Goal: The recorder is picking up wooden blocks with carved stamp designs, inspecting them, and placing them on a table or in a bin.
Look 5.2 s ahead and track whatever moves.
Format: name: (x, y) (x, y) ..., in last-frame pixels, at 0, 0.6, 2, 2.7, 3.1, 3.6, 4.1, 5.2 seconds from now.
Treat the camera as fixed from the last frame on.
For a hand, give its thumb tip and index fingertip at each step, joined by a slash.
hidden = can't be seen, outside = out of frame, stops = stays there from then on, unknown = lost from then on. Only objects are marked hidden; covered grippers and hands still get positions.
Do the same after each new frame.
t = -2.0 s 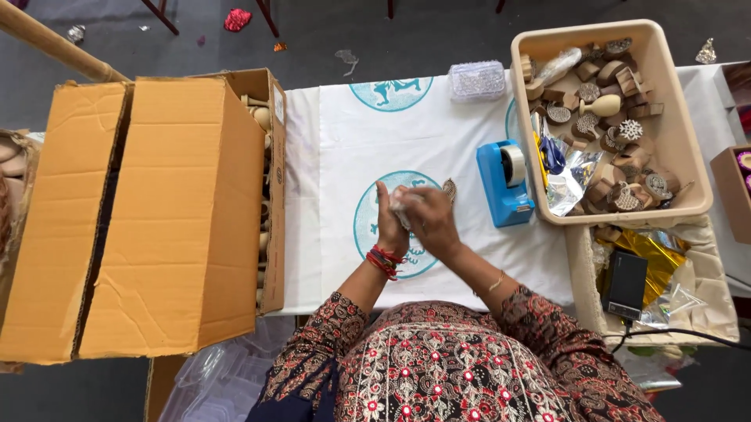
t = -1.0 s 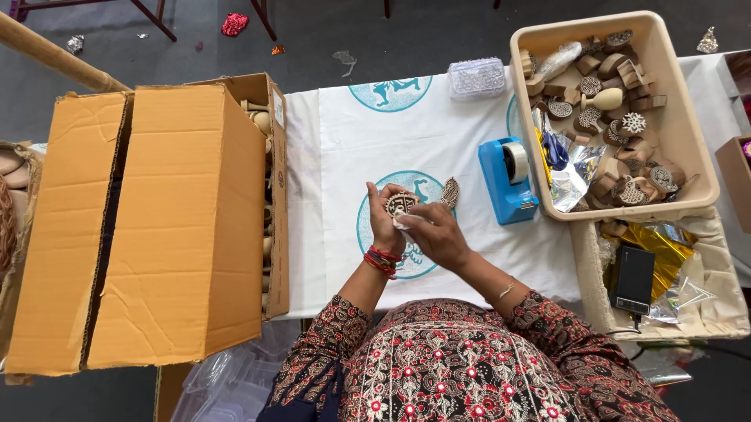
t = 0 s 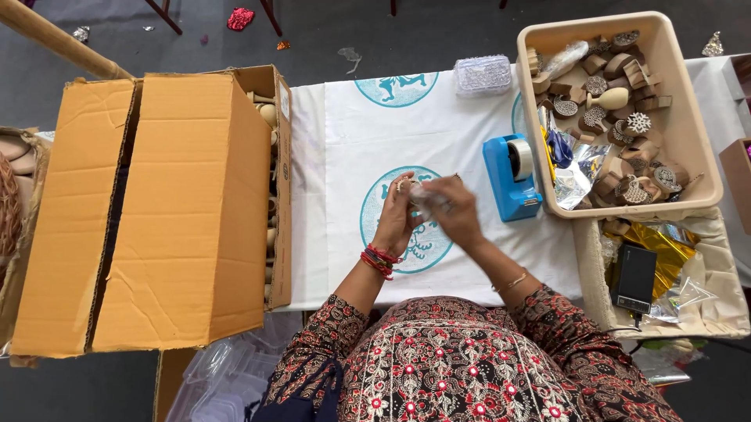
round wooden stamp with LOVE lettering: (407, 191) (410, 200) (411, 207) (403, 197) (415, 200) (411, 194) (414, 206) (413, 200)
small white wiping cloth: (422, 197) (408, 207) (416, 196) (428, 202) (435, 195) (407, 208) (420, 196) (433, 189)
left hand: (403, 182)/(415, 174) (394, 186)/(415, 186) (396, 191)/(412, 183) (382, 186)/(396, 177) (395, 189)/(411, 178) stops
right hand: (424, 198)/(422, 187) (411, 209)/(409, 200) (413, 198)/(410, 189) (423, 201)/(424, 192) (431, 194)/(432, 186) (411, 215)/(407, 207) (417, 202)/(414, 193) (423, 187)/(423, 177)

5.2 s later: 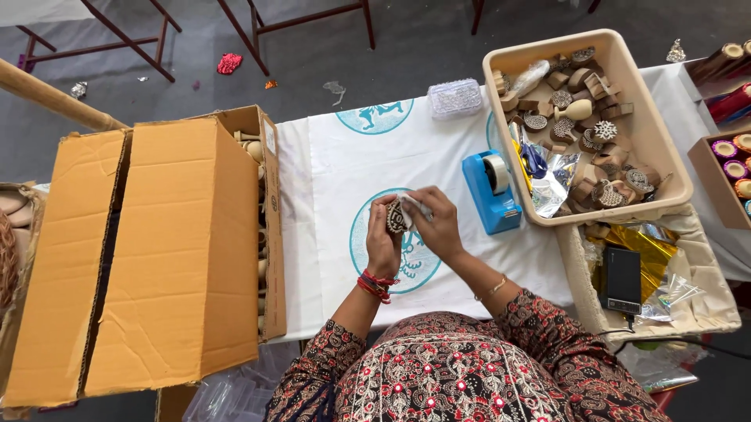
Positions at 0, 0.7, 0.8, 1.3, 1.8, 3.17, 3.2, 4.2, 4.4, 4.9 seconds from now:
round wooden stamp with LOVE lettering: (397, 217) (390, 206) (394, 207) (400, 211) (404, 220) (402, 210) (403, 213) (404, 223) (410, 220) (415, 220)
small white wiping cloth: (414, 205) (419, 215) (417, 212) (420, 212) (409, 208) (420, 209) (421, 205) (416, 217) (425, 203) (436, 205)
left hand: (378, 205)/(395, 198) (368, 197)/(382, 189) (372, 199)/(385, 190) (380, 200)/(394, 188) (384, 206)/(405, 202) (406, 211)/(410, 200) (411, 215)/(412, 199) (412, 225)/(407, 207) (417, 227)/(410, 205) (421, 227)/(414, 205)
right hand: (404, 204)/(404, 194) (410, 213)/(411, 206) (411, 211)/(412, 203) (414, 212)/(413, 202) (407, 211)/(401, 202) (416, 211)/(413, 202) (418, 205)/(416, 196) (411, 206)/(411, 201) (420, 199)/(415, 199) (423, 197)/(418, 199)

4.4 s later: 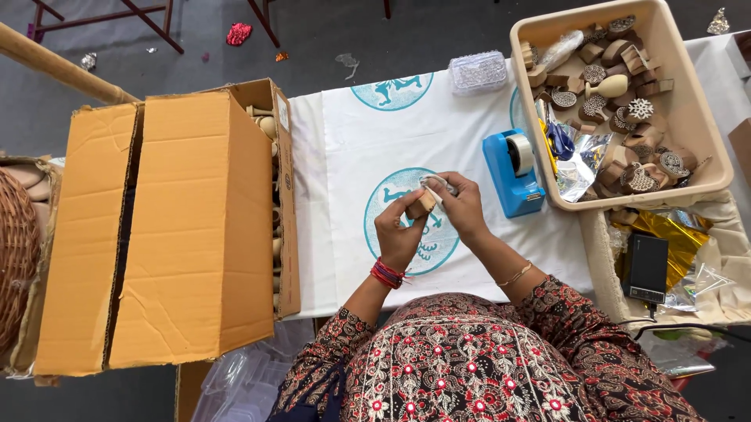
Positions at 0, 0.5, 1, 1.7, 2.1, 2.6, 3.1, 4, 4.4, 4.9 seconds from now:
round wooden stamp with LOVE lettering: (421, 204) (426, 203) (418, 200) (421, 207) (415, 197) (413, 206) (418, 207) (426, 207) (440, 203) (403, 202)
small white wiping cloth: (437, 185) (449, 188) (437, 187) (432, 188) (441, 188) (425, 195) (428, 195) (440, 205) (452, 181) (448, 192)
left hand: (428, 210)/(421, 188) (432, 211)/(425, 189) (428, 206)/(419, 188) (432, 212)/(423, 195) (425, 202)/(414, 186) (421, 211)/(414, 193) (422, 210)/(417, 192) (431, 214)/(428, 194) (442, 212)/(433, 194) (402, 201)/(395, 188)
right hand: (431, 182)/(427, 182) (435, 180)/(430, 182) (433, 182)/(423, 189) (428, 185)/(421, 181) (438, 183)/(431, 178) (421, 189)/(414, 187) (429, 187)/(422, 183) (435, 186)/(426, 188) (449, 175)/(446, 172) (443, 190)/(447, 175)

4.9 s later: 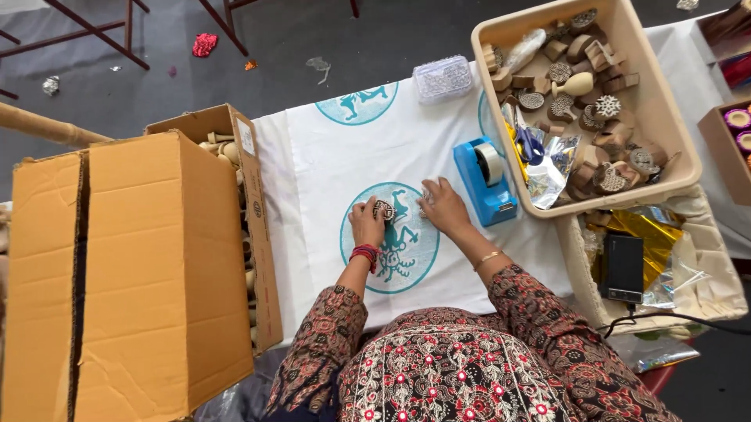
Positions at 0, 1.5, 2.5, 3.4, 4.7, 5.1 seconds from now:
leaf-shaped carved wooden stamp: hidden (400, 233) (387, 225) (415, 235) (404, 236) (407, 237)
small white wiping cloth: (426, 200) (404, 230) (403, 234) (417, 205) (414, 222) (421, 216)
left hand: (382, 210)/(373, 197) (388, 226)/(408, 214) (369, 211)/(394, 207) (396, 210)/(423, 206) (416, 234)/(414, 219) (413, 236)/(413, 214)
right hand: (421, 199)/(423, 183) (402, 218)/(399, 208) (408, 240)/(398, 223) (412, 204)/(407, 181) (408, 221)/(407, 204) (415, 212)/(415, 204)

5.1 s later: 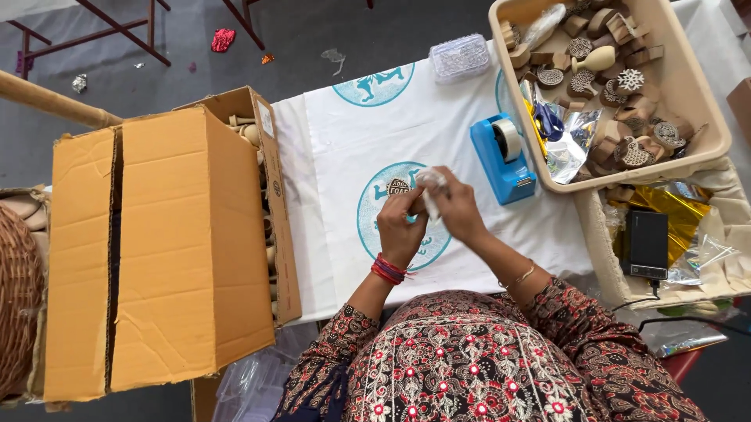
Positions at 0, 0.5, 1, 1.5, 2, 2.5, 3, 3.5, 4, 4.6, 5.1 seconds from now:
leaf-shaped carved wooden stamp: (417, 205) (419, 205) (425, 175) (422, 176) (416, 180) (416, 180) (416, 180) (417, 175) (555, 68) stops
round wooden stamp with fine swirl pattern: (520, 56) (520, 56) (520, 56) (520, 56) (505, 56) (470, 111) (400, 229) (389, 237) (397, 208) (381, 194) (386, 195)
small white wiping cloth: (431, 188) (432, 185) (452, 178) (526, 79) (511, 104) (495, 129) (440, 220) (445, 183) (450, 142) (390, 203) (391, 203)
left hand: (423, 208)/(423, 185) (429, 204)/(423, 192) (438, 183)/(422, 163) (422, 175)/(416, 166) (375, 270)/(369, 255) (412, 303)/(416, 296) (376, 212)/(404, 206) (378, 224)/(393, 222) (381, 193)/(402, 195) (364, 182)/(384, 180) (366, 179)/(389, 180)
right hand: (424, 183)/(424, 177) (428, 189)/(419, 180) (444, 173)/(441, 176) (520, 81)/(521, 71) (515, 61)/(507, 54) (482, 103)/(485, 112) (415, 215)/(412, 218) (414, 194)/(428, 163) (449, 141)/(451, 116) (397, 204)/(388, 191) (392, 209)/(389, 197)

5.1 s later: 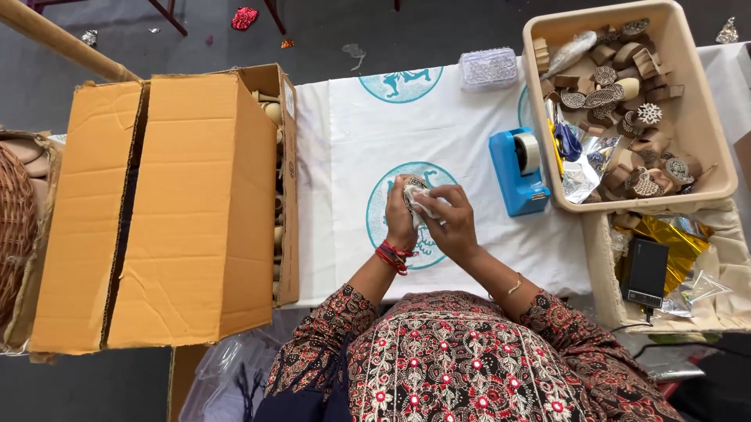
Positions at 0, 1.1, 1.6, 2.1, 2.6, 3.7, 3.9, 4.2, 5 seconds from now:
round wooden stamp with fine swirl pattern: (414, 193) (420, 184) (419, 187) (431, 189) (429, 192) (432, 193) (426, 196) (425, 195) (431, 201)
small white wiping cloth: (419, 202) (418, 200) (419, 195) (447, 174) (437, 187) (445, 177) (434, 183) stops
left hand: (394, 177)/(417, 180) (396, 174)/(420, 174) (397, 179)/(414, 178) (449, 187)/(438, 170) (437, 196)/(415, 158) (437, 198)/(431, 177) (433, 196)/(429, 187) (436, 200)/(428, 184) (446, 211)/(434, 189)
right hand: (419, 208)/(418, 195) (417, 207)/(413, 190) (418, 201)/(414, 182) (446, 171)/(436, 162) (444, 179)/(441, 168) (448, 169)/(431, 164) (431, 186)/(428, 168) (432, 186)/(431, 173) (441, 172)/(426, 172)

